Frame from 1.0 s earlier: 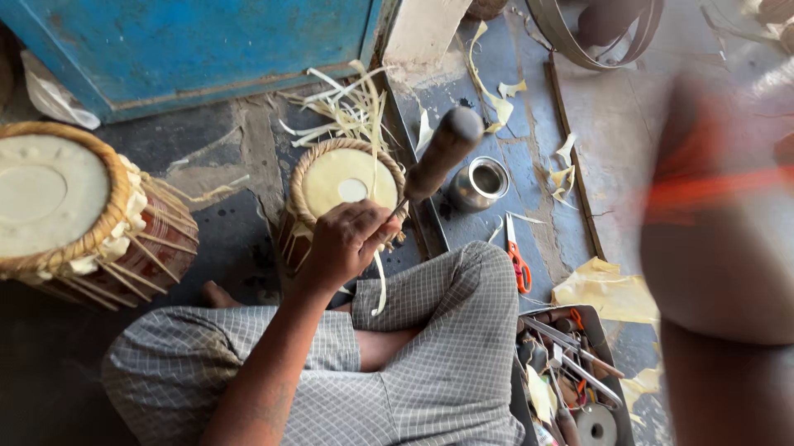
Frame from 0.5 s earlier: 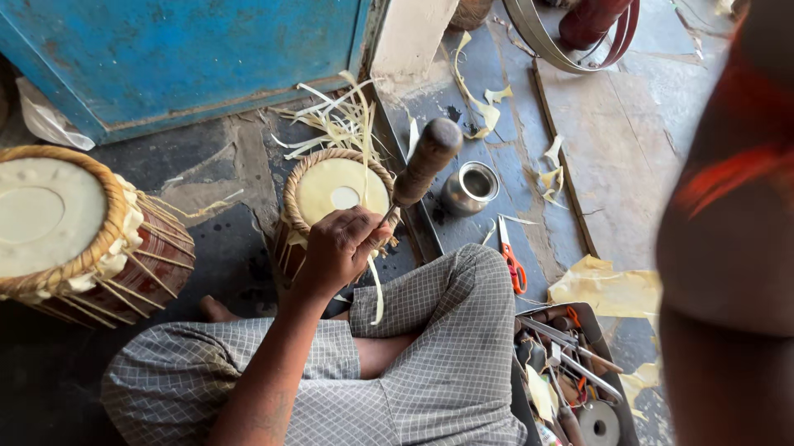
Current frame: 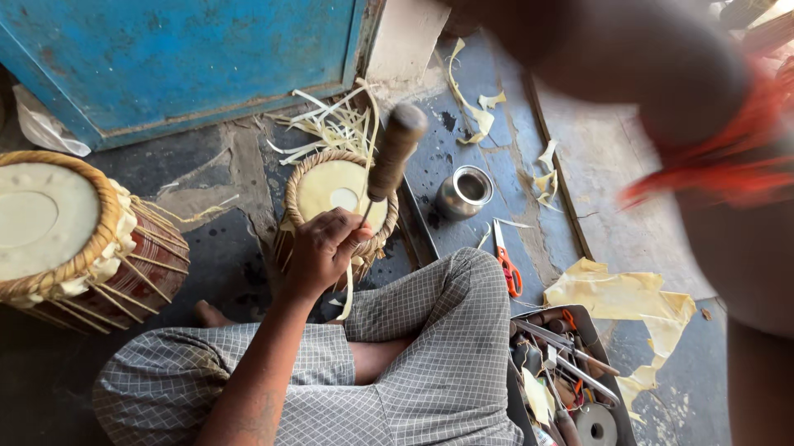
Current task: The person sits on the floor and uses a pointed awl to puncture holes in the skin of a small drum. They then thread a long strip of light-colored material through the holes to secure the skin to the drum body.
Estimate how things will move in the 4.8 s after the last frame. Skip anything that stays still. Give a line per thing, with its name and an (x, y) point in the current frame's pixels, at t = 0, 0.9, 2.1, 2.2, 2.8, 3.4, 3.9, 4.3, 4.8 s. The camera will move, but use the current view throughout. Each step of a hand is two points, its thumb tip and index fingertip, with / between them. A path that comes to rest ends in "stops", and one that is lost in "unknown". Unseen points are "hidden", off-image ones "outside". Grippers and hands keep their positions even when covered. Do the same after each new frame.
wooden-handled awl: (386, 173) (416, 221) (489, 255) (475, 243) (494, 260) (499, 276) (495, 276) (463, 245) (382, 162)
long pale lacing strip: (367, 180) (376, 187) (392, 191) (394, 192) (395, 200) (394, 196) (388, 189) (381, 188) (367, 190)
left hand: (373, 231)/(364, 225) (356, 268)/(344, 240) (350, 259)/(353, 251) (349, 260)/(354, 250) (351, 265)/(353, 256) (350, 263)/(353, 251) (357, 259)/(355, 248) (367, 256)/(360, 238) (362, 256)/(344, 236)
right hand: (339, 132)/(323, 15) (441, 225)/(423, 220) (526, 261)/(502, 239) (511, 252)/(469, 233) (532, 267)/(503, 247) (544, 297)/(501, 265) (543, 301)/(516, 271) (491, 281)/(464, 253) (388, 151)/(378, 150)

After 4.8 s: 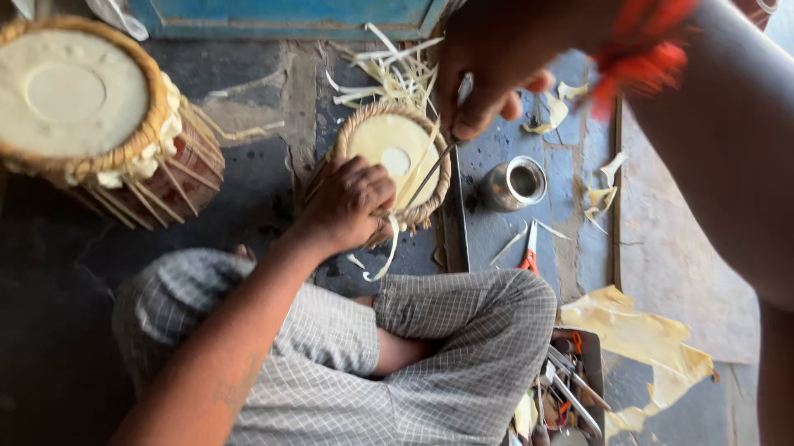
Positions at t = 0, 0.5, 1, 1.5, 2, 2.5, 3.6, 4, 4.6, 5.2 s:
wooden-handled awl: (452, 144) (511, 199) (531, 266) (506, 226) (519, 249) (528, 185) (511, 201) (505, 205) (501, 223) (522, 249)
small drum with braided rim: (385, 167) (383, 162) (377, 152) stops
long pale lacing strip: (419, 164) (446, 161) (442, 160) (435, 161) (437, 159) (430, 155) (428, 154) (425, 151) (436, 151) (444, 160)
left hand: (393, 230)/(382, 206) (401, 231)/(397, 214) (393, 219)/(399, 207) (385, 215)/(397, 204) (385, 217)/(396, 203) (401, 220)/(392, 202) (402, 226)/(394, 201) (419, 224)/(392, 199) (416, 224)/(396, 200) (419, 222)/(404, 202)
right hand: (465, 136)/(449, 127) (532, 218)/(508, 197) (588, 313)/(556, 265) (539, 260)/(511, 215) (554, 283)/(524, 240) (572, 203)/(533, 181) (540, 227)/(502, 198) (531, 234)/(500, 208) (534, 260)/(504, 225) (578, 296)/(538, 243)

